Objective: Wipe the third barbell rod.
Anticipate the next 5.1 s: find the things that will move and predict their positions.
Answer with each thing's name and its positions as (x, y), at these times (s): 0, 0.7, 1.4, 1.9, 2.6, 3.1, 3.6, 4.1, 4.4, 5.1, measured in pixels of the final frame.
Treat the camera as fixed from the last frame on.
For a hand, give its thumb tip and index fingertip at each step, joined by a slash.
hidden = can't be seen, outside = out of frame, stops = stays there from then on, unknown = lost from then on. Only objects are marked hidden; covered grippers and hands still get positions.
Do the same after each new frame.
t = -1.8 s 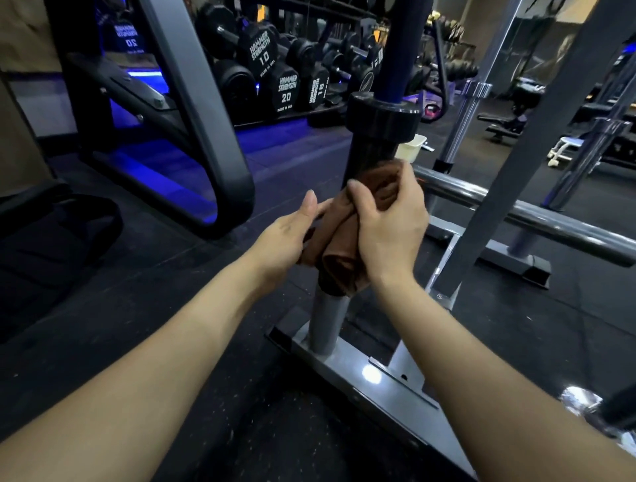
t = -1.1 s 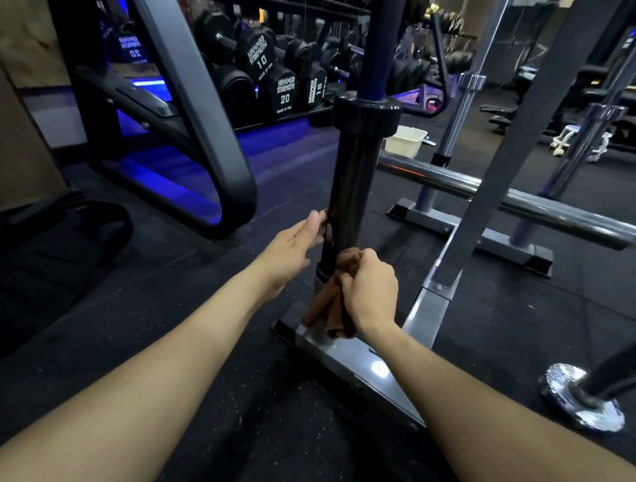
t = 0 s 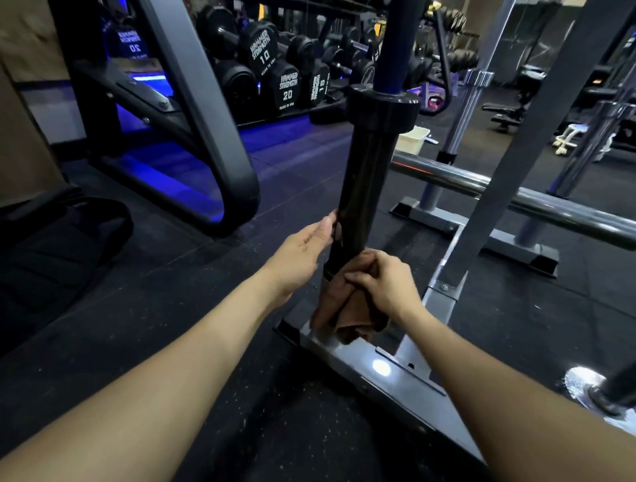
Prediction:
brown cleaning cloth: (347, 301) (336, 317) (338, 319) (310, 287) (368, 185) (365, 203) (385, 216) (379, 220) (346, 220) (368, 205)
left hand: (329, 217)/(340, 208) (332, 218)/(339, 212) (321, 293)/(307, 301) (308, 236)/(306, 242) (376, 142)/(344, 132) (381, 130)/(353, 139) (409, 155)/(361, 146) (388, 147)/(356, 153) (360, 150)/(358, 160) (369, 161)/(335, 121)
right hand: (347, 276)/(355, 257) (356, 294)/(344, 274) (358, 291)/(348, 261) (337, 269)/(314, 240) (391, 134)/(377, 142) (386, 149)/(380, 135) (387, 155)/(390, 135) (389, 157)/(392, 133) (386, 156)/(380, 135) (385, 167)/(379, 152)

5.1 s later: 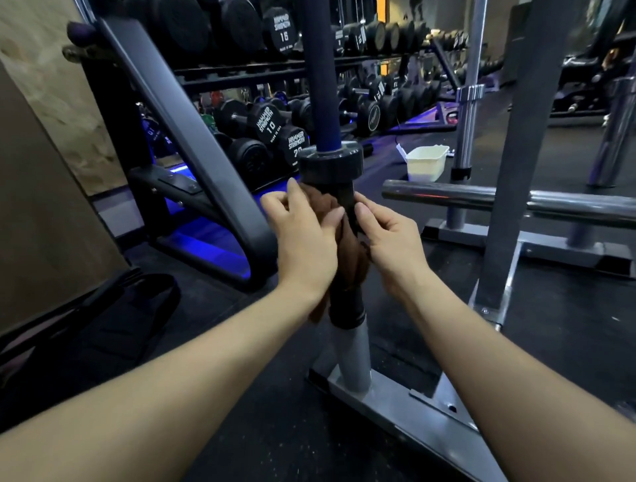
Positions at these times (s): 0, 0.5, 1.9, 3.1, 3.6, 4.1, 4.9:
brown cleaning cloth: (344, 248) (347, 276) (350, 343) (327, 346) (342, 314) (374, 243) (364, 261)
left hand: (333, 208)/(297, 181) (338, 241)/(302, 212) (338, 314)/(330, 294) (329, 318)/(333, 293) (336, 262)/(329, 251) (339, 196)/(318, 192) (359, 188)/(335, 194)
right hand: (355, 209)/(349, 196) (353, 232)/(352, 218) (344, 256)/(349, 236) (340, 254)/(350, 239) (333, 298)/(337, 251) (383, 221)/(395, 173) (352, 230)/(355, 197)

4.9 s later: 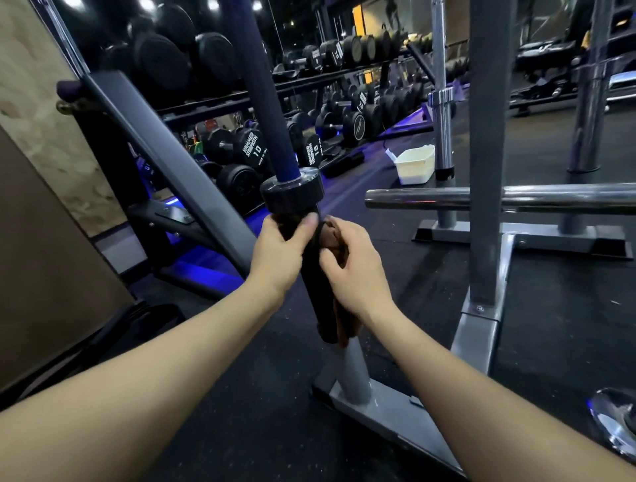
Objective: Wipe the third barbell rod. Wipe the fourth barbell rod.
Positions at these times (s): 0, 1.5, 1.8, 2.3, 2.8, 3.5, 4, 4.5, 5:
brown cleaning cloth: (338, 278) (356, 337) (317, 273) (345, 266) (358, 317) (368, 382) (352, 397) (373, 407) (197, 347)
left hand: (323, 211)/(305, 217) (304, 277)/(297, 258) (292, 273)/(292, 256) (273, 294)/(279, 281) (300, 325)/(303, 315) (314, 342)/(316, 325) (314, 346)/(317, 332) (320, 358)/(326, 347) (147, 306)/(162, 306)
right hand: (323, 250)/(323, 218) (350, 317)/(338, 273) (322, 298)/(297, 258) (289, 294)/(282, 283) (342, 363)/(333, 356) (361, 356)/(338, 328) (346, 371)/(325, 344) (363, 373)/(357, 350) (179, 305)/(195, 274)

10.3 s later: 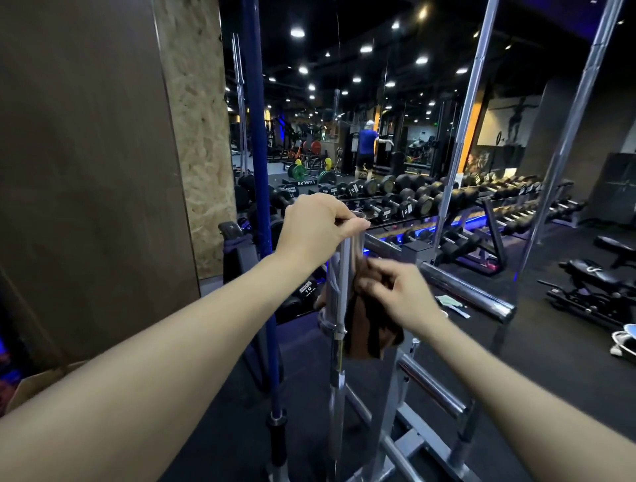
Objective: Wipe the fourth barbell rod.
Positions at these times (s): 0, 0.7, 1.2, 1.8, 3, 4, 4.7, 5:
brown cleaning cloth: (370, 315) (367, 337) (367, 341) (365, 310) (371, 301) (366, 359) (351, 343) (338, 337)
left hand: (367, 216)/(358, 221) (342, 225)/(348, 222) (358, 220)/(349, 225) (357, 226)/(352, 216) (350, 232)/(357, 217) (350, 228)/(356, 212) stops
right hand: (358, 283)/(352, 274) (364, 306)/(349, 288) (363, 308)/(350, 302) (365, 282)/(346, 272) (372, 268)/(361, 246) (373, 342)/(361, 320) (358, 324)/(359, 294) (329, 346)/(348, 301)

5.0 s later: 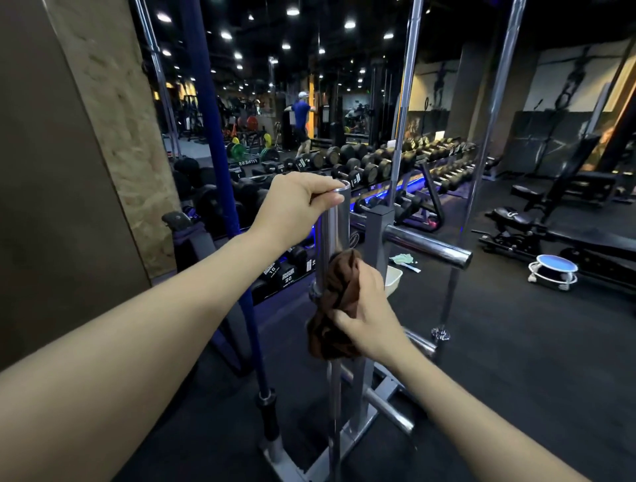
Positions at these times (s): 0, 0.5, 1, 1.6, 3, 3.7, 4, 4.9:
brown cleaning cloth: (335, 305) (358, 305) (340, 236) (360, 310) (366, 314) (368, 246) (347, 237) (347, 299)
left hand: (337, 193)/(339, 180) (334, 193)/(338, 178) (328, 197)/(340, 176) (324, 200)/(337, 181) (347, 191)/(340, 184) (338, 189)/(342, 183) (332, 191)/(342, 183) (327, 190)/(337, 183)
right hand: (329, 315)/(337, 269) (349, 280)/(355, 266) (347, 201)/(358, 180) (352, 288)/(352, 263) (345, 279)/(349, 270) (369, 214)/(358, 204) (338, 215)/(359, 185) (335, 278)/(350, 261)

